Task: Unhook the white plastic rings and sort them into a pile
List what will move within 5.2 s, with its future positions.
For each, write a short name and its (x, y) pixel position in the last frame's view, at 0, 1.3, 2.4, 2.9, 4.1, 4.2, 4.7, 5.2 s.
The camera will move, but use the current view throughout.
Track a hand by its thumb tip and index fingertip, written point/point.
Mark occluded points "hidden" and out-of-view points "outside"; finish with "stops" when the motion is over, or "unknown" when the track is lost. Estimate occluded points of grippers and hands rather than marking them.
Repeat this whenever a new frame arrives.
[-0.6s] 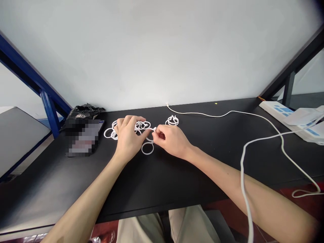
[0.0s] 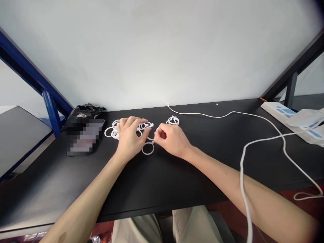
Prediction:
white plastic ring: (151, 136) (171, 113) stops
white plastic ring: (148, 148) (153, 140) (170, 126) (169, 126) (169, 126) (169, 126) (169, 126) hidden
white plastic ring: hidden (146, 125) (147, 127) (153, 139) (162, 120) stops
left hand: (147, 128)/(147, 123) (150, 134)/(148, 129) (146, 128)/(147, 129) (151, 134)/(153, 133) (152, 135)/(147, 136) (150, 136)/(146, 138) (150, 137)/(146, 142) (147, 128)/(146, 124)
right hand: (158, 132)/(164, 137) (156, 139)/(164, 145) (171, 118)/(172, 122) (154, 137)/(163, 145) (170, 118)/(171, 121) (164, 125)/(164, 128) (153, 136)/(161, 145) (156, 134)/(163, 141)

